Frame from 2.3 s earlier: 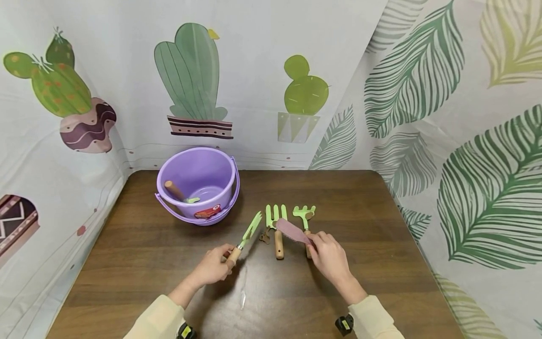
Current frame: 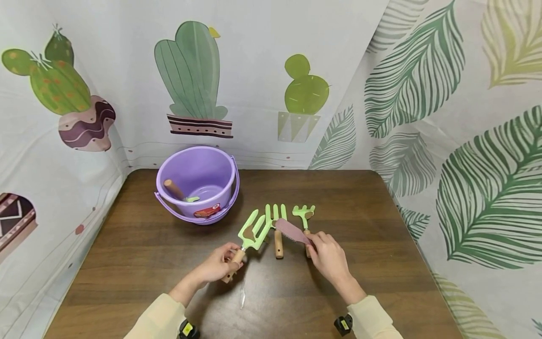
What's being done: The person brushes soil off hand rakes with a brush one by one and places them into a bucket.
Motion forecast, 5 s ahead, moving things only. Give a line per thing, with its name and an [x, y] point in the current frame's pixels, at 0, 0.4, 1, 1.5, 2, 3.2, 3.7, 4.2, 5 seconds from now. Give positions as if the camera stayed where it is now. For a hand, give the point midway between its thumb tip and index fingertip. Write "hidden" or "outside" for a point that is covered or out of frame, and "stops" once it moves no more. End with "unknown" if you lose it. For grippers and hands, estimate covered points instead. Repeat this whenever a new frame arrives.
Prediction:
green three-pronged hand fork with wooden handle: [246, 245] [247, 247] [247, 249] [249, 250] [253, 251] stops
pink brush: [299, 235] [300, 236] [296, 236] [289, 238] [279, 239] [277, 242] [281, 243] [287, 240] [276, 242]
right hand: [311, 242] [311, 241] [307, 242] [300, 243] [290, 243] [288, 245] [293, 245] [297, 244] [286, 244]

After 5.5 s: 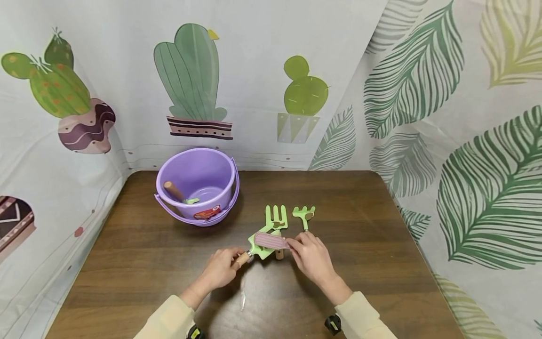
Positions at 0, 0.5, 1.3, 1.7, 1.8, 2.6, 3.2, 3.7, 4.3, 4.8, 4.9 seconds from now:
green three-pronged hand fork with wooden handle: [253, 251] [249, 250] [255, 253] [252, 251] [252, 251] [246, 250] [248, 251] [243, 251] [239, 255] [233, 258] [233, 258]
pink brush: [280, 243] [287, 241] [272, 243] [277, 243] [278, 242] [286, 240] [274, 245] [275, 248] [285, 241] stops
left hand: [243, 261] [240, 259] [247, 261] [243, 260] [242, 260] [238, 259] [239, 259] [235, 260] [230, 264] [225, 268] [225, 268]

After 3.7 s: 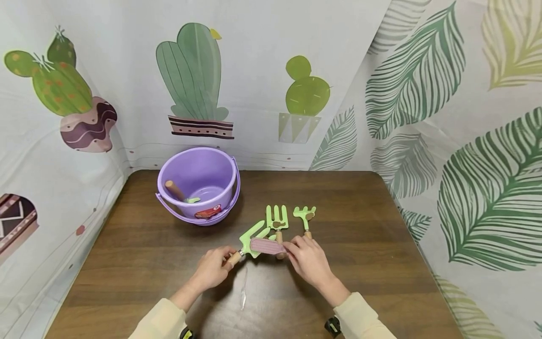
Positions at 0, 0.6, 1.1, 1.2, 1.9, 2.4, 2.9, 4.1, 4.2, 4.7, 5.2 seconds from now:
green three-pronged hand fork with wooden handle: [244, 250] [239, 255] [234, 257] [234, 257] [229, 258] [225, 256] [227, 249] [225, 214] [222, 210] [210, 188] [200, 177]
pink brush: [276, 248] [286, 241] [292, 240] [289, 240] [287, 242] [292, 241] [295, 240] [299, 242] [300, 242] stops
left hand: [236, 260] [231, 264] [226, 267] [226, 268] [221, 267] [216, 267] [219, 259] [214, 224] [211, 219] [198, 197] [188, 186]
right hand: [288, 249] [297, 244] [302, 243] [300, 244] [298, 245] [304, 244] [306, 245] [311, 247] stops

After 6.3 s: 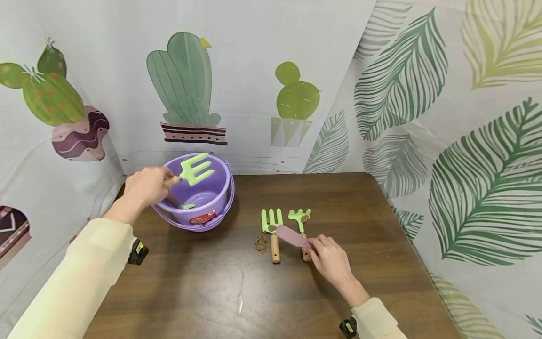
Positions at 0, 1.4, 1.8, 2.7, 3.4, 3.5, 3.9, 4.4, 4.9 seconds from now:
green three-pronged hand fork with wooden handle: [183, 176] [201, 189] stops
pink brush: [300, 240] [301, 240] [305, 239] [310, 238] [314, 235] stops
left hand: [176, 179] [186, 182] [202, 184] [246, 206] [261, 228] [263, 230] [274, 236] [280, 248] [280, 248]
right hand: [311, 247] [313, 249] [316, 248] [322, 246] [326, 244] stops

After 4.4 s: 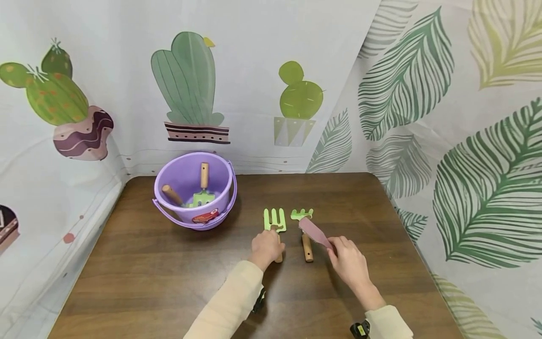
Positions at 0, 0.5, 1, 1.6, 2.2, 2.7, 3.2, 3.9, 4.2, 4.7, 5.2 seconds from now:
green four-pronged hand rake with wooden handle: [276, 232] [276, 232] [277, 233] [276, 233] [273, 231] [270, 227] [264, 223] [254, 225] [250, 226] [245, 229] [245, 233]
pink brush: [319, 236] [319, 236] [320, 238] [322, 238] [322, 237] [322, 237] [321, 238] [316, 236] [312, 235] [301, 232] [288, 229]
left hand: [282, 248] [283, 248] [280, 247] [276, 242] [270, 244] [263, 239] [256, 234] [245, 235] [241, 236] [236, 240] [236, 244]
right hand: [331, 246] [331, 248] [332, 248] [334, 248] [335, 247] [335, 247] [334, 246] [327, 244] [323, 243] [314, 239] [300, 235]

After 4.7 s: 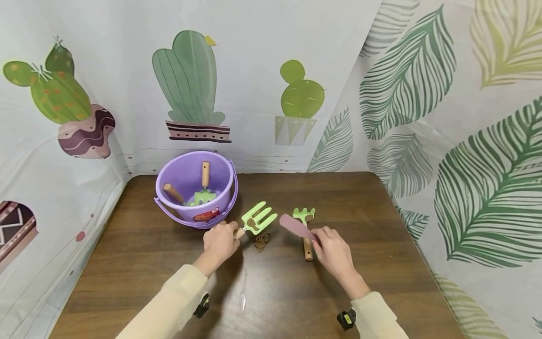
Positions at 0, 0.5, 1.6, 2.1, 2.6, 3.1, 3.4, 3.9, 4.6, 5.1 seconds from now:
green four-pronged hand rake with wooden handle: [246, 228] [246, 231] [255, 239] [254, 240] [252, 239] [253, 240] [258, 241] [255, 239] stops
pink brush: [302, 231] [289, 228] [272, 235] [274, 234] [279, 236] [281, 236] [275, 233] [275, 235] [281, 233] [275, 234]
left hand: [237, 239] [237, 243] [245, 249] [244, 249] [242, 248] [244, 249] [248, 249] [245, 248] stops
right hand: [315, 238] [301, 234] [284, 237] [287, 238] [291, 239] [293, 239] [288, 238] [288, 240] [294, 238] [288, 239]

